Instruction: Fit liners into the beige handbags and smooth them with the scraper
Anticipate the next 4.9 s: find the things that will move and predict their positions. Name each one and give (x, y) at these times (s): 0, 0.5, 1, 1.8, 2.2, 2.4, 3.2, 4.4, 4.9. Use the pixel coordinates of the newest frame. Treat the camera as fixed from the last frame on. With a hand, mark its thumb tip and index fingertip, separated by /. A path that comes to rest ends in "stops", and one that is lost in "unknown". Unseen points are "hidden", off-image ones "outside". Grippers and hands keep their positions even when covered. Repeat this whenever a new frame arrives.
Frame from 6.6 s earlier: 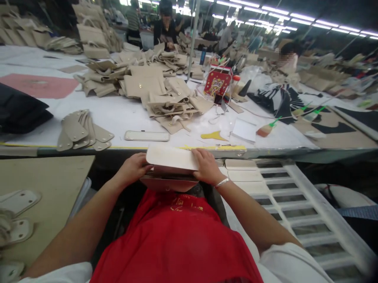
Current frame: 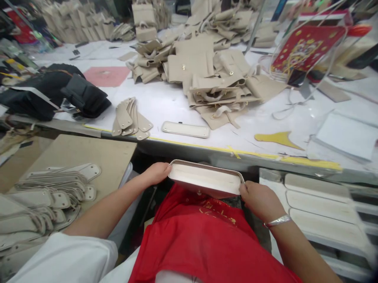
beige handbag: (204, 189) (204, 189) (204, 189) (205, 189) (203, 188) (208, 188) (198, 182) (200, 186) (200, 178)
white oblong liner panel: (205, 178) (205, 179) (205, 178) (206, 179) (203, 178) (207, 177) (197, 177) (200, 177) (200, 176)
left hand: (172, 167)/(168, 175) (172, 167)/(167, 175) (174, 167)/(167, 173) (173, 165)/(169, 172) (177, 170)/(166, 173) (201, 180)/(199, 176) (225, 205)/(232, 191) (174, 160)/(172, 163) (177, 169)/(172, 173)
right hand: (243, 187)/(245, 195) (242, 185)/(244, 194) (242, 185)/(244, 194) (244, 190)/(244, 193) (243, 184)/(244, 194) (244, 185)/(245, 193) (246, 180)/(241, 189) (234, 184)/(241, 190) (231, 183)/(242, 189)

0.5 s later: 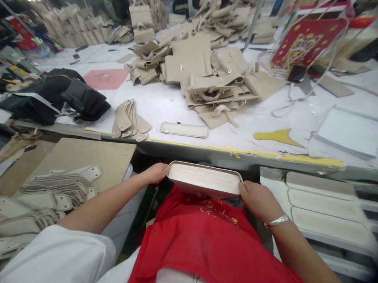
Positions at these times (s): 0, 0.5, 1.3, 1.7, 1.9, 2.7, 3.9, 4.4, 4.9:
beige handbag: (203, 189) (203, 189) (204, 189) (202, 188) (207, 188) (197, 182) (198, 186) (199, 178) (202, 180)
white oblong liner panel: (204, 179) (204, 178) (205, 179) (202, 178) (206, 177) (196, 177) (198, 177) (199, 176) (202, 178)
left hand: (171, 167)/(166, 175) (173, 168)/(167, 174) (172, 166)/(168, 172) (176, 170)/(165, 173) (199, 180)/(198, 176) (224, 205)/(231, 191) (172, 161)/(171, 163) (175, 169)/(171, 174) (204, 166)/(207, 160)
right hand: (241, 184)/(243, 193) (241, 184)/(243, 193) (243, 190)/(244, 192) (242, 184)/(244, 194) (243, 184)/(244, 192) (245, 180)/(240, 189) (233, 184)/(241, 189) (230, 182)/(241, 188) (237, 176)/(237, 169)

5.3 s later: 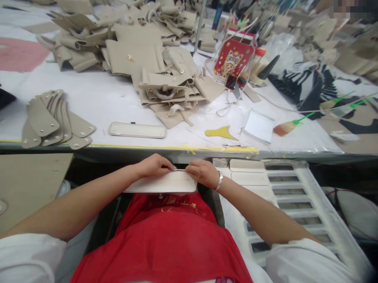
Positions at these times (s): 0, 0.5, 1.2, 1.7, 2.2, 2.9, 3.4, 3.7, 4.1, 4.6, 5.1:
beige handbag: (161, 186) (162, 185) (160, 186) (157, 185) (155, 186) (157, 186) (154, 190) (156, 189) (156, 189) (156, 189) (155, 186)
left hand: (168, 170)/(174, 172) (172, 170)/(176, 169) (168, 172)/(176, 173) (160, 172)/(167, 175) (134, 173)/(144, 173) (130, 173)/(135, 173) (164, 195)/(166, 194) (164, 195)/(167, 193) (166, 191)/(166, 192) (164, 188)/(165, 182) (164, 186)/(163, 189)
right hand: (187, 171)/(187, 173) (184, 169)/(185, 170) (182, 170)/(185, 171) (170, 173)/(177, 168) (148, 173)/(156, 168) (161, 170)/(167, 168) (183, 196)/(183, 195) (184, 196)/(183, 196) (183, 191)/(183, 193) (184, 190)/(192, 196) (178, 189)/(172, 197)

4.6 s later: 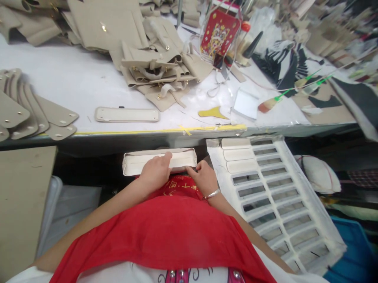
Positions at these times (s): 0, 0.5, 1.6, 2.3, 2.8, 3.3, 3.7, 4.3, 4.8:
yellow scraper: (213, 113) (213, 113) (213, 113) (213, 113) (213, 113) (213, 113) (213, 113) (216, 120) (216, 109)
left hand: (169, 166)/(169, 161) (168, 165)/(167, 168) (163, 163)/(162, 165) (142, 164)/(139, 167) (126, 163)/(127, 166) (142, 168)/(146, 154) (178, 171)/(179, 149) (188, 173)/(187, 149) (193, 169)/(189, 152)
right hand: (187, 167)/(196, 171) (182, 166)/(178, 174) (167, 165)/(163, 171) (152, 166)/(147, 173) unknown

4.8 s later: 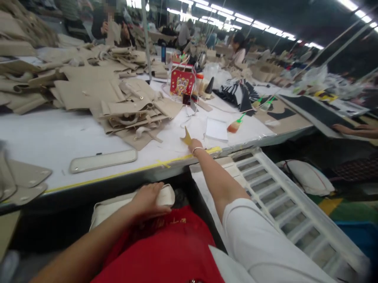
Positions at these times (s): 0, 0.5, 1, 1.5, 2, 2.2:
white oblong liner panel: (132, 205) (137, 205) stops
yellow scraper: (188, 140) (177, 191) (175, 190) (174, 192) (178, 190) (178, 190)
left hand: (167, 208)/(164, 189) (162, 169)/(165, 178) (165, 170)/(167, 179) (163, 178)/(163, 187) (162, 184)/(167, 179) (160, 191)/(168, 176)
right hand: (187, 146)/(189, 144) (175, 195)/(184, 196) (171, 182)/(178, 187) (168, 182)/(175, 185) (171, 179)/(179, 184) (173, 179)/(180, 185)

